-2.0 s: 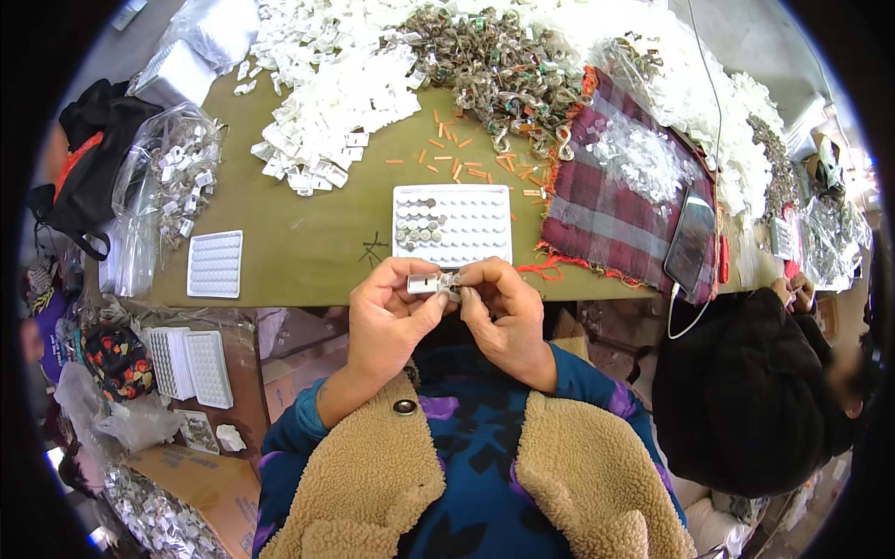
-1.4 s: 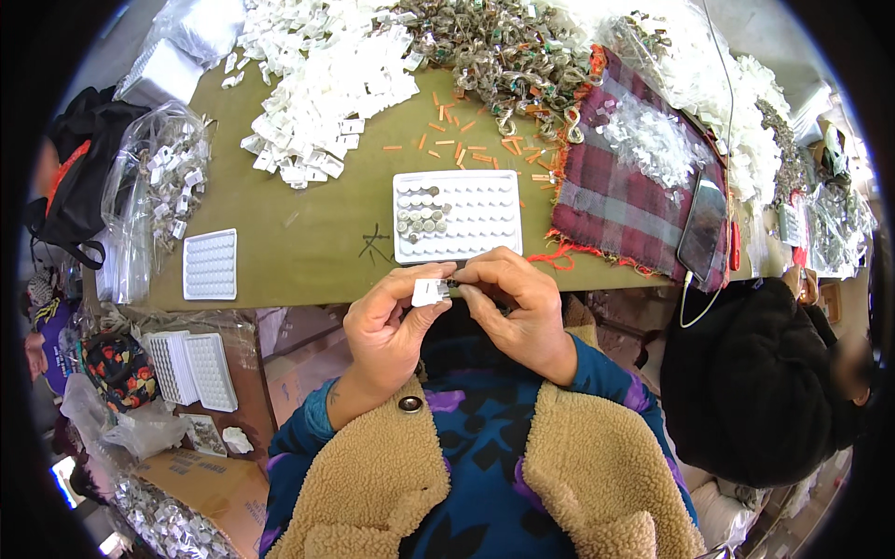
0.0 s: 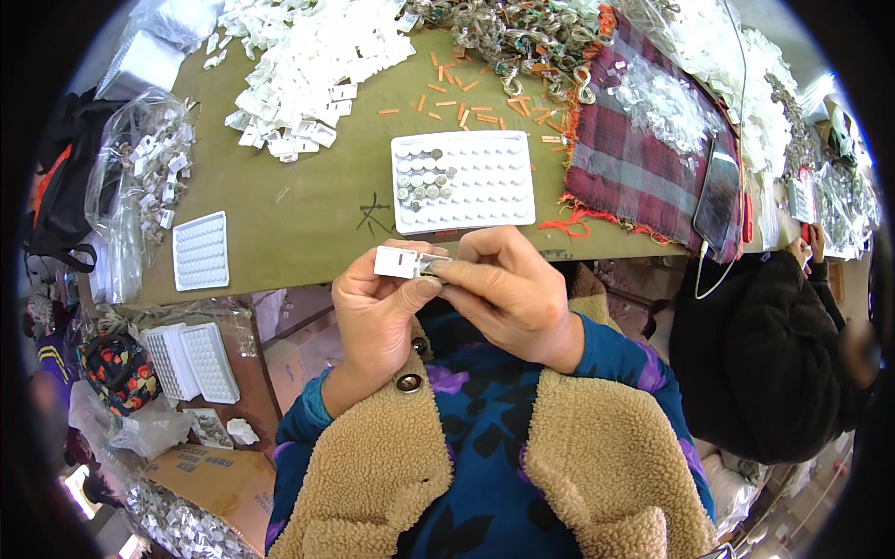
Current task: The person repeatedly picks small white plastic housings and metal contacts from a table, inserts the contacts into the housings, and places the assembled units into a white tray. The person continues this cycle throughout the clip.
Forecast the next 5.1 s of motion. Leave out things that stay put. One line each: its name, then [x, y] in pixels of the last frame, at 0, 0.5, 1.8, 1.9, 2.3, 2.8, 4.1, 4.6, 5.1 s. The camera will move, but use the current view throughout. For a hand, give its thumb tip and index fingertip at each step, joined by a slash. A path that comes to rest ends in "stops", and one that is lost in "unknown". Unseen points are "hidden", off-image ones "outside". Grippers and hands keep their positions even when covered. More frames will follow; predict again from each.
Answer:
white hinged plastic housing: [408, 264] [416, 287] [435, 267] [420, 262] [399, 251] [392, 239] [398, 252] [408, 243] [411, 259]
small silver button cell: hidden hidden hidden hidden hidden hidden hidden [426, 238] [422, 265]
left hand: [435, 286]/[423, 253] [448, 299]/[422, 274] [435, 281]/[447, 266] [417, 276]/[431, 258] [397, 263]/[414, 239] [386, 251]/[405, 227] [399, 260]/[412, 240] [400, 257]/[422, 234] [404, 282]/[425, 267]
right hand: [450, 287]/[445, 258] [467, 289]/[468, 278] [464, 294]/[454, 283] [474, 253]/[465, 238] [460, 206]/[455, 189] [467, 210]/[444, 181] [472, 180]/[472, 159] [451, 248]/[441, 230] [432, 302]/[424, 277]

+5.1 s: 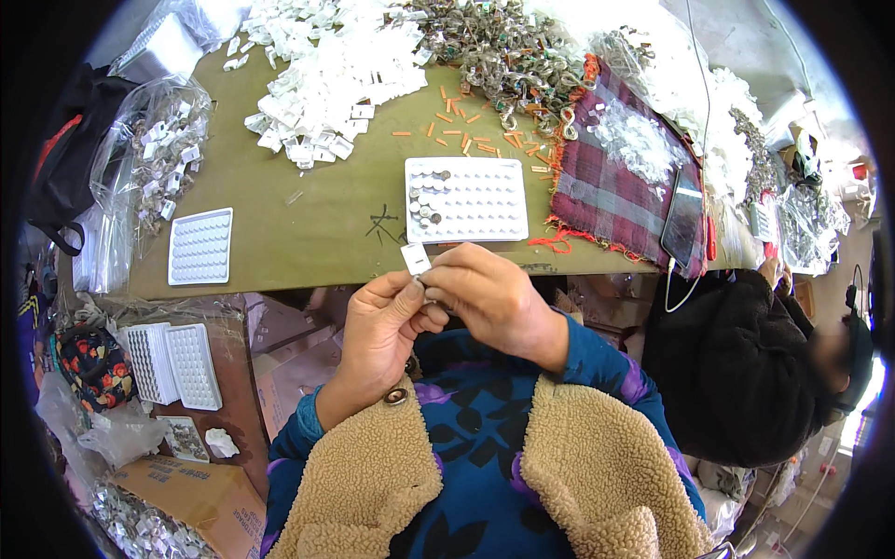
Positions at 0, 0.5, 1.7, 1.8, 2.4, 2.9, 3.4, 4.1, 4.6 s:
white hinged plastic housing: [418, 264] [414, 277] [482, 313] [492, 315] [487, 311] [488, 315] [474, 304] [464, 299] [426, 280]
coiled wire bundle with contact board: [451, 289] [450, 303] [512, 318] [514, 326] hidden hidden hidden hidden hidden
small silver button cell: [427, 270] [422, 294] hidden hidden hidden hidden hidden hidden hidden
left hand: [410, 285]/[429, 274] [419, 292]/[429, 274] [471, 303]/[481, 297] [484, 303]/[491, 300] [482, 301]/[488, 297] [482, 303]/[492, 298] [450, 297]/[471, 283] [451, 294]/[465, 284] [411, 272]/[429, 258]
right hand: [436, 304]/[431, 279] [444, 256]/[435, 251] [622, 214]/[625, 210] [637, 198]/[635, 192] [617, 184]/[617, 179] [616, 172]/[620, 168] [499, 300]/[485, 271] [484, 299]/[478, 271] [454, 274]/[446, 269]

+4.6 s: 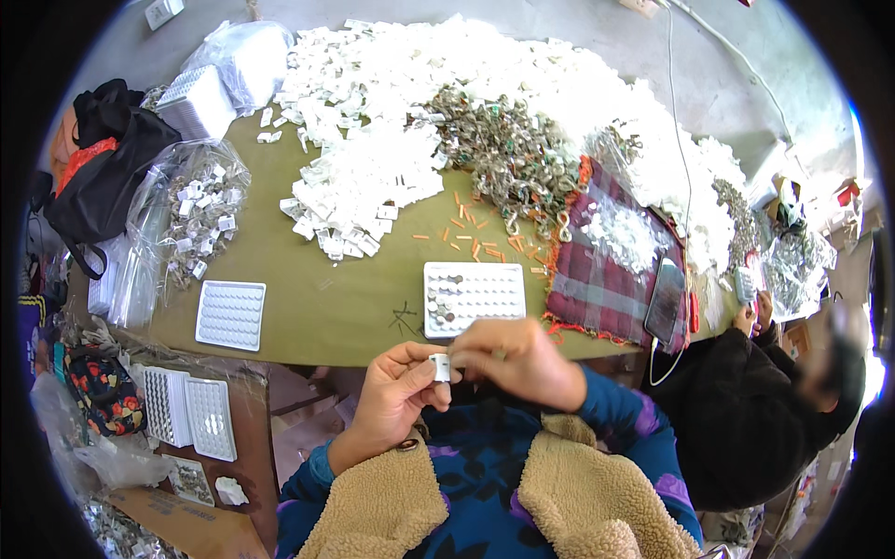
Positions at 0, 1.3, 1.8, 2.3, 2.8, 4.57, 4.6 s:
white hinged plastic housing: [441, 368] [428, 385] [426, 384] [426, 384] [439, 384] [412, 376] [411, 375]
white hinged plastic housing: hidden [444, 376] [446, 378] [447, 376] [455, 377] [434, 358] [432, 357]
coiled wire bundle with contact board: [564, 226] [564, 226] [556, 224] [558, 244] hidden [469, 409] [466, 409]
left hand: [428, 360]/[443, 349] [420, 362]/[442, 363] [444, 391]/[454, 380] [443, 388]/[451, 377] [451, 389]/[461, 378] [432, 373]/[438, 357] [431, 371]/[436, 355]
right hand: [463, 363]/[457, 359] [474, 380]/[454, 363] [555, 221]/[556, 216] [561, 247]/[561, 237] [552, 297]/[553, 282] [459, 393]/[459, 377] [459, 392]/[458, 376]

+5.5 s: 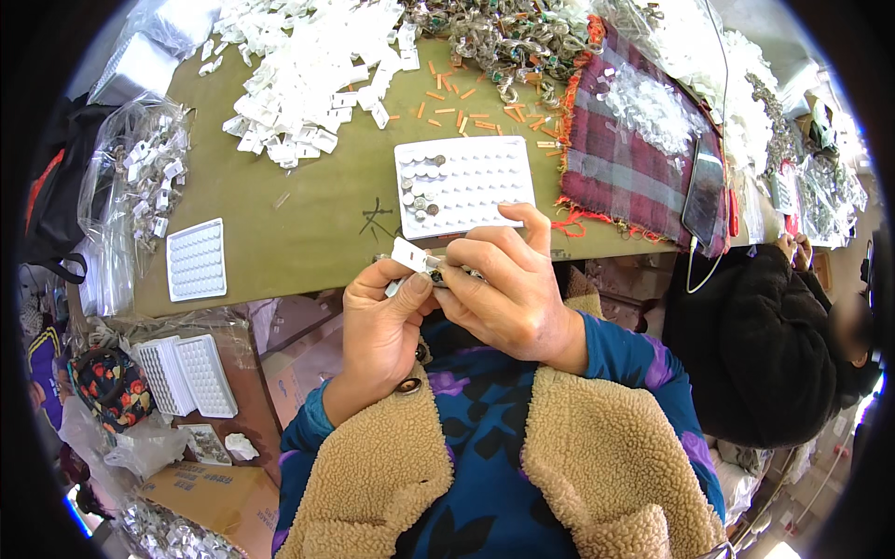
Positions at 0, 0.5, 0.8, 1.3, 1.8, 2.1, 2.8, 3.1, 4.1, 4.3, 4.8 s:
white hinged plastic housing: [393, 288] [391, 312] [396, 311] [396, 306] [400, 312] [406, 306] [392, 300] [381, 311] [404, 324] [409, 327] [427, 307]
white hinged plastic housing: [417, 260] [427, 299] [430, 296] [425, 284] [434, 297] [435, 289] [412, 276] [399, 290] [417, 330] [426, 313] [455, 287]
coiled wire bundle with contact board: [468, 329] [473, 327] [470, 337] [477, 338] [495, 344] [490, 348] hidden hidden [500, 315] [503, 312] [495, 314]
left hand: [417, 281]/[421, 263] [439, 311]/[430, 298] [442, 313]/[438, 302] [428, 297]/[432, 285] [439, 314]/[442, 295] [433, 304]/[438, 286] [414, 291]/[418, 270] [430, 309]/[411, 277] [452, 335]/[417, 310] [434, 330]/[434, 306] [447, 312]/[457, 286]
right hand: [449, 295]/[448, 270] [461, 317]/[459, 302] [462, 318]/[465, 302] [454, 302]/[459, 293] [463, 310]/[476, 300] [459, 312]/[471, 301] [457, 322]/[440, 280] [451, 315]/[429, 273] [460, 321]/[468, 306] [473, 329]/[469, 323] [483, 317]/[490, 299]

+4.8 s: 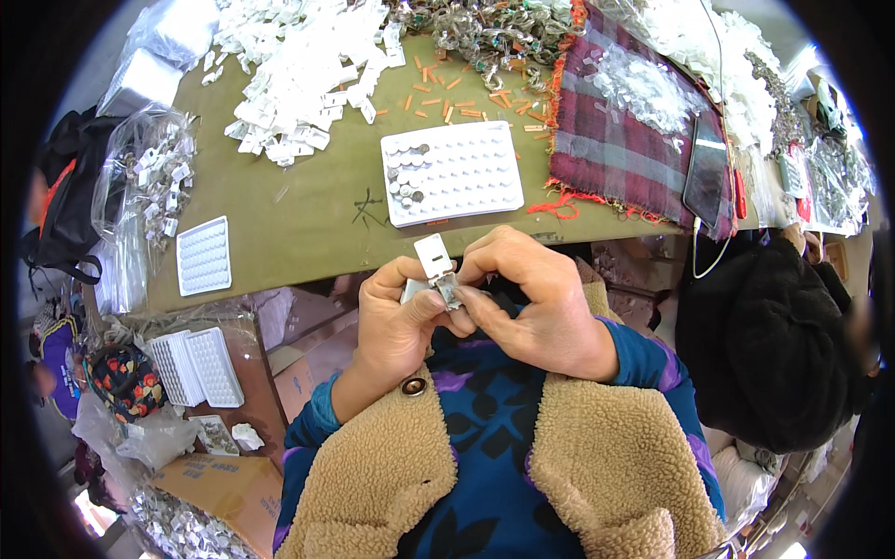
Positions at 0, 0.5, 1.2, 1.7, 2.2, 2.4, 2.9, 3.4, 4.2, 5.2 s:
white hinged plastic housing: [413, 291] [415, 283] [439, 301] [456, 300] [472, 279] [470, 279] [448, 291] [363, 268] stops
white hinged plastic housing: [439, 270] [444, 260] [473, 289] [496, 281] [509, 262] [519, 257] [485, 284] [382, 255] [387, 242] [390, 239]
coiled wire bundle with contact board: [481, 297] [475, 300] [496, 336] hidden hidden hidden [500, 322] [423, 296] [428, 279] [429, 271]
left hand: [431, 294]/[444, 270] [432, 278]/[445, 269] [459, 296]/[474, 281] [486, 295]/[493, 284] [503, 269]/[501, 264] [506, 271]/[512, 263] [472, 294]/[487, 279] [369, 265]/[382, 252] [373, 256]/[394, 235] [371, 253]/[394, 234]
right hand: [467, 300]/[472, 280] [465, 281]/[468, 267] [493, 284]/[487, 258] [496, 285]/[500, 283] [509, 267]/[508, 264] [519, 259]/[519, 259] [485, 276]/[487, 274] [449, 212]/[432, 194] [452, 203]/[426, 182] [440, 199]/[428, 187]

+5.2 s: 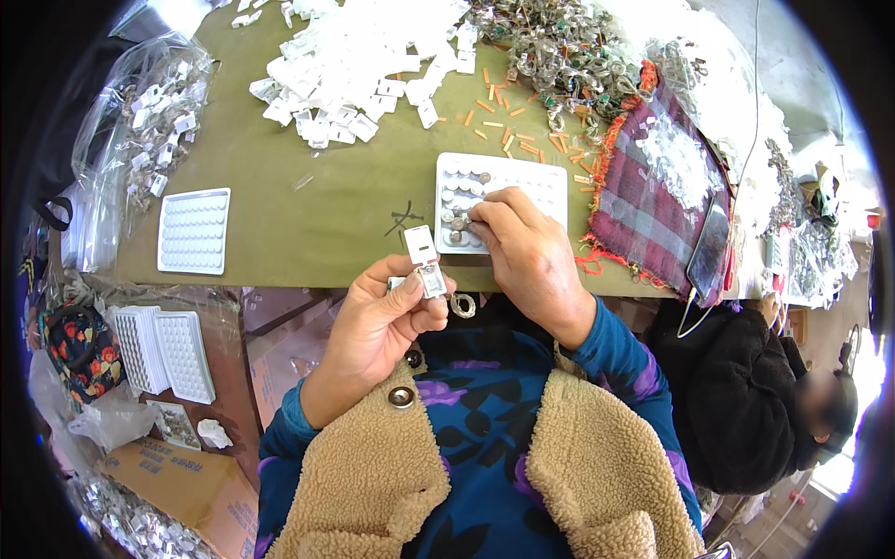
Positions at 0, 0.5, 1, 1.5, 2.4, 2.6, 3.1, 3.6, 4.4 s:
white hinged plastic housing: [396, 284] [409, 304] [410, 305] [393, 283] [395, 283] [402, 280] [408, 285] [415, 299] [415, 293]
white hinged plastic housing: [425, 261] [444, 277] [446, 278] [430, 255] [430, 260] [441, 258] [442, 261] [457, 268] [455, 262]
coiled wire bundle with contact board: [461, 303] [465, 316] [468, 328] [459, 306] [459, 317] [469, 316] stops
left hand: [403, 273]/[428, 256] [429, 292]/[445, 276] [427, 296]/[443, 282] [413, 269]/[426, 260] [424, 271]/[438, 258] [427, 270]/[445, 258] [429, 272]/[447, 260] [438, 287]/[458, 268] [437, 280]/[457, 268]
right hand: [481, 229]/[475, 214] [468, 315]/[449, 293] [463, 307]/[456, 288] [468, 297]/[457, 242] [508, 226]/[503, 211] [467, 261]/[462, 245] [459, 293]/[460, 278] [479, 298]/[473, 282] [473, 300]/[473, 284]

